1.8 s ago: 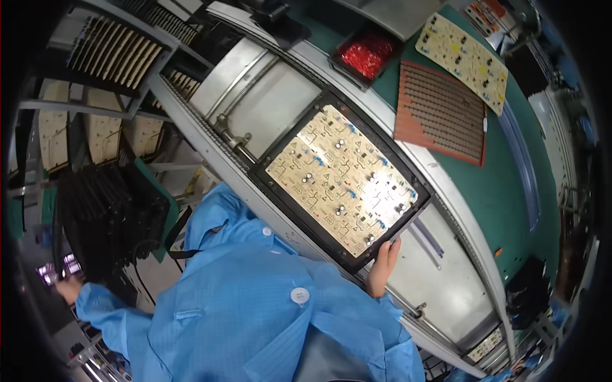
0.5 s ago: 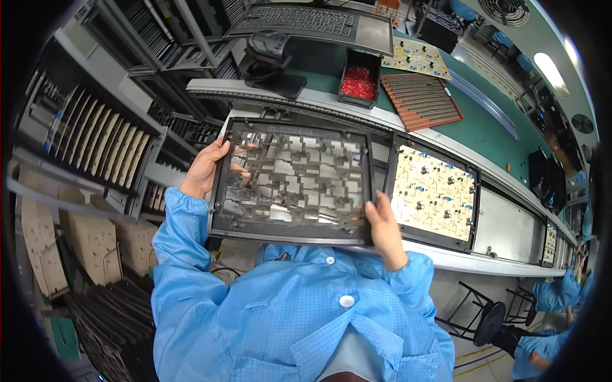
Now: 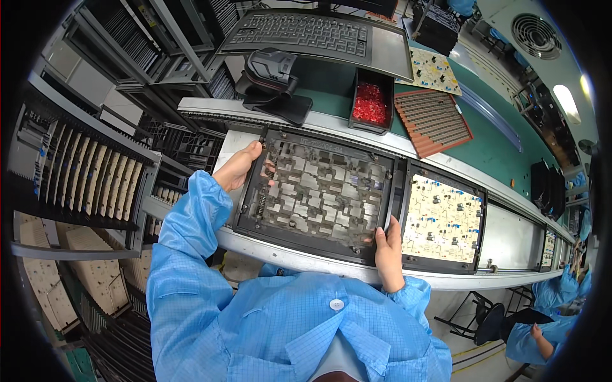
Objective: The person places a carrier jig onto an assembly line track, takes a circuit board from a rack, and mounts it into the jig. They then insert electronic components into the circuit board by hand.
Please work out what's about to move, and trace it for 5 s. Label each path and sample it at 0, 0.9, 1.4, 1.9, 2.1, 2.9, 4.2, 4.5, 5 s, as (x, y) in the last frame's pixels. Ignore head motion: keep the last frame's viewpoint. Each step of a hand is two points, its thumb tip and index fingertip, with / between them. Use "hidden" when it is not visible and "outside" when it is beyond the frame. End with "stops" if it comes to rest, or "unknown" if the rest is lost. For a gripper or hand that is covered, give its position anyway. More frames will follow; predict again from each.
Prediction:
black carrier jig: (318, 194) (312, 207) stops
cream circuit board: hidden (38, 163) (40, 171) (191, 199) (266, 189) (369, 181) (334, 197) (321, 192) (325, 192)
left hand: (260, 142)/(270, 148) (45, 181)/(40, 176) (52, 202)/(46, 190) (246, 279)/(221, 247) (243, 243)/(231, 191) (328, 259)/(331, 232) (283, 129)/(293, 115) (236, 250)/(236, 228) (237, 238)/(237, 228)
right hand: (378, 228)/(385, 214) (378, 219)/(387, 207) (375, 231)/(368, 188) (274, 177)/(257, 155) (358, 176)/(342, 154) (424, 243)/(421, 216) (409, 189)/(410, 173) (381, 181)/(383, 166) (374, 181)/(375, 164)

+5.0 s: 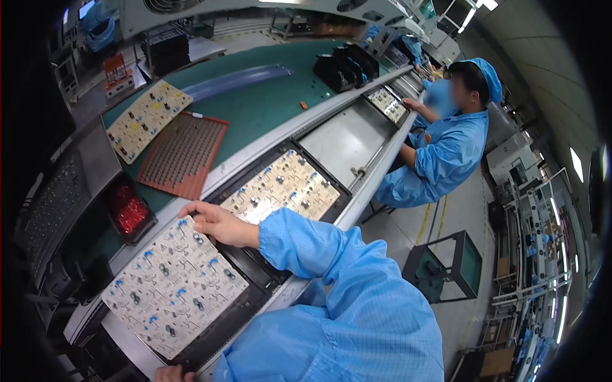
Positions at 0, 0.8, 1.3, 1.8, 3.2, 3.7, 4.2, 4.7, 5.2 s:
cream circuit board: (175, 286) (182, 297) (187, 295) (189, 299) stops
left hand: (187, 371)/(179, 366) (132, 334)/(114, 303) (129, 325)/(122, 296) (132, 327)/(127, 297) (156, 330)/(132, 308) (128, 299)/(122, 292) (133, 296)/(131, 300) (133, 316)/(124, 308) (136, 310)/(132, 305)
right hand: (194, 229)/(181, 216) (204, 233)/(191, 220) (216, 225)/(201, 214) (216, 230)/(194, 224) (251, 234)/(215, 235) (193, 237)/(184, 228) (193, 231)/(188, 231) (211, 232)/(204, 224) (214, 227)/(213, 227)

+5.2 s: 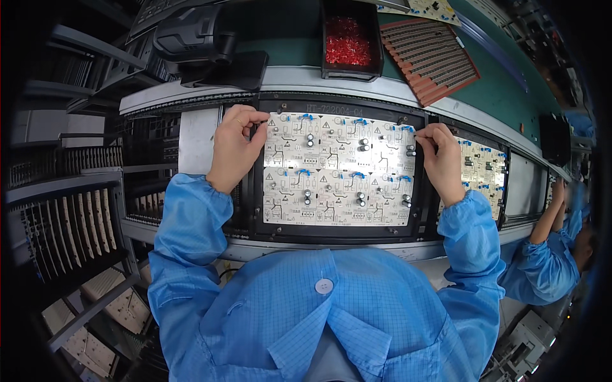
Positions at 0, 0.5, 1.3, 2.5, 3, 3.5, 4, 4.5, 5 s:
left hand: (264, 127)/(266, 118) (252, 209)/(257, 197) (265, 219)/(276, 214) (262, 210)/(260, 205) (253, 210)/(255, 206) (251, 213)/(259, 207) (251, 210)/(261, 209) (243, 209)/(251, 205) (259, 188)/(276, 185)
right hand: (423, 137)/(423, 137) (398, 230)/(401, 217) (433, 215)/(436, 209) (414, 212)/(414, 207) (411, 212)/(412, 209) (413, 210)/(414, 206) (418, 212)/(418, 203) (401, 223)/(416, 207) (425, 226)/(430, 216)

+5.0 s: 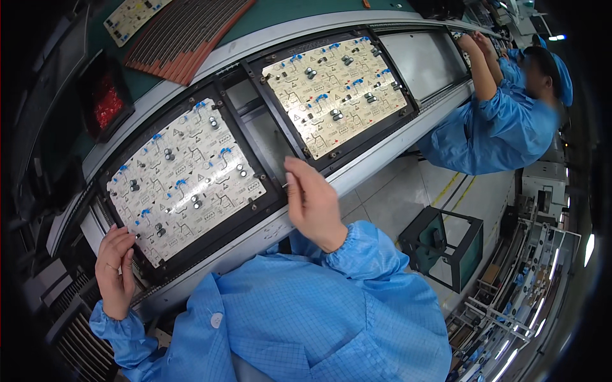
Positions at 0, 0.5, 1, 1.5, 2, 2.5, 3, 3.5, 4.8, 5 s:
left hand: (125, 250)/(132, 240) (142, 232)/(147, 222) (144, 233)/(149, 223) (141, 234)/(145, 226) (141, 235)/(146, 227) (139, 236)/(143, 227) (133, 110)/(135, 98) (159, 76)/(156, 68) (109, 210)/(103, 203) (118, 255)/(113, 250)
right hand: (294, 177)/(295, 162) (315, 159)/(318, 153) (321, 154)/(321, 148) (319, 157)/(318, 148) (323, 150)/(314, 142) (327, 143)/(323, 136) (243, 56)/(240, 50) (191, 54)/(185, 52) unknown

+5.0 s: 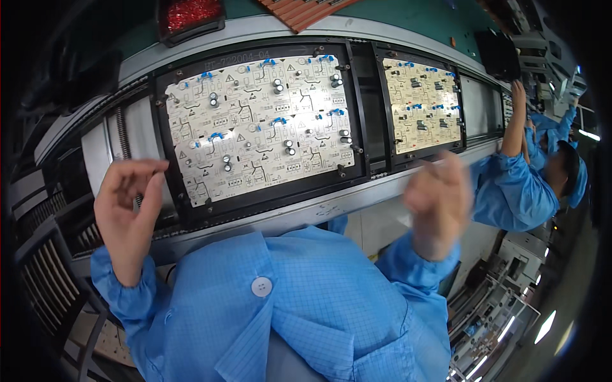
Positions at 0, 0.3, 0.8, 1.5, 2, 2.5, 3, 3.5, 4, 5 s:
small black electronic component: hidden (156, 190) (153, 191) (150, 194) (148, 195) stops
small black electronic component: hidden (345, 143) (327, 120) (316, 121) (318, 122) (318, 121) (314, 121) (309, 122) (313, 120) (313, 119)
left hand: (156, 179)/(153, 169) (150, 187)/(145, 184) (153, 195)/(148, 187) (151, 198)/(145, 187) (150, 200)/(144, 188) (149, 200)/(144, 189) (148, 202)/(143, 191) stops
right hand: (439, 185)/(437, 162) (356, 152)/(354, 146) (338, 134)/(346, 134) (338, 132)/(348, 132) (339, 131)/(348, 130) (341, 131)/(348, 133) (339, 130)/(346, 134) (334, 137)/(340, 136) (329, 144)/(336, 137) (328, 144)/(331, 136)

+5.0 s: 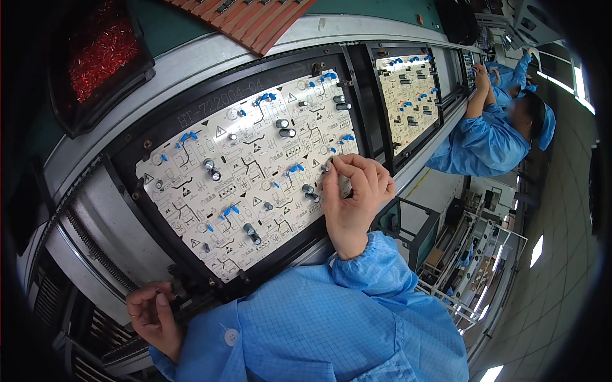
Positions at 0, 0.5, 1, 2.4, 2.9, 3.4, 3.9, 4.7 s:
small black electronic component: (158, 291) (158, 292) (148, 291) (244, 228) (231, 244) (241, 240) (248, 233) (236, 211)
small black electronic component: hidden hidden hidden hidden hidden (297, 5) (410, 38) (375, 147)
left hand: (160, 295)/(153, 290) (160, 295)/(152, 289) (148, 294)/(144, 286) (251, 236)/(236, 224) (239, 252)/(227, 241) (248, 245)/(239, 235) (253, 240)/(240, 229) (245, 216)/(232, 215)
right hand: (332, 170)/(336, 163) (333, 172)/(336, 165) (363, 152)/(369, 134) (336, 6)/outside (331, 8)/outside (305, 1)/outside (412, 39)/(411, 32) (377, 144)/(369, 146)

